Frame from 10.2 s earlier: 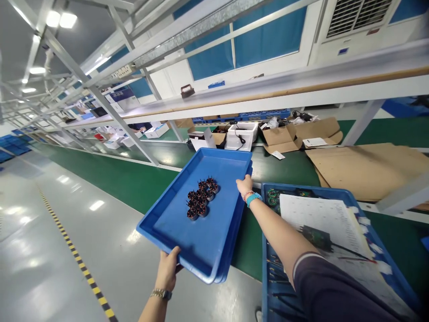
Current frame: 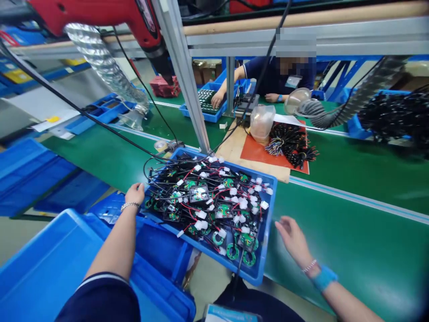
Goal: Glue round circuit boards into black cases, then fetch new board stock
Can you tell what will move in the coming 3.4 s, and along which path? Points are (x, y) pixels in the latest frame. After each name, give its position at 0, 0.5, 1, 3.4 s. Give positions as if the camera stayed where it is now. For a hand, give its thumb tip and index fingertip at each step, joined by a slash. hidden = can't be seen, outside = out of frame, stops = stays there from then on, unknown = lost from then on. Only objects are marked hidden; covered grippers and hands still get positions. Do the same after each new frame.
blue tray heaped with wired round boards: (208, 207) (205, 213) (228, 234) (308, 256)
right hand: (272, 224)/(272, 219) (268, 225)/(267, 226) (309, 247)/(305, 252) outside

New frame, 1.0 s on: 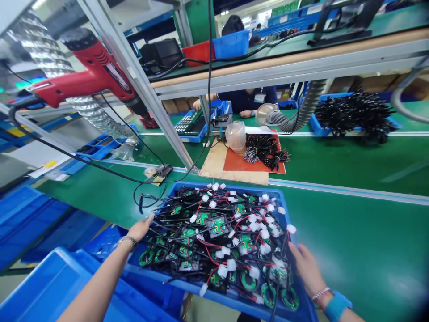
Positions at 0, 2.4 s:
blue tray heaped with wired round boards: (218, 246) (300, 256)
left hand: (154, 216)/(152, 226) (378, 287)/(392, 279)
right hand: (288, 243)/(289, 249) (404, 203)/(397, 202)

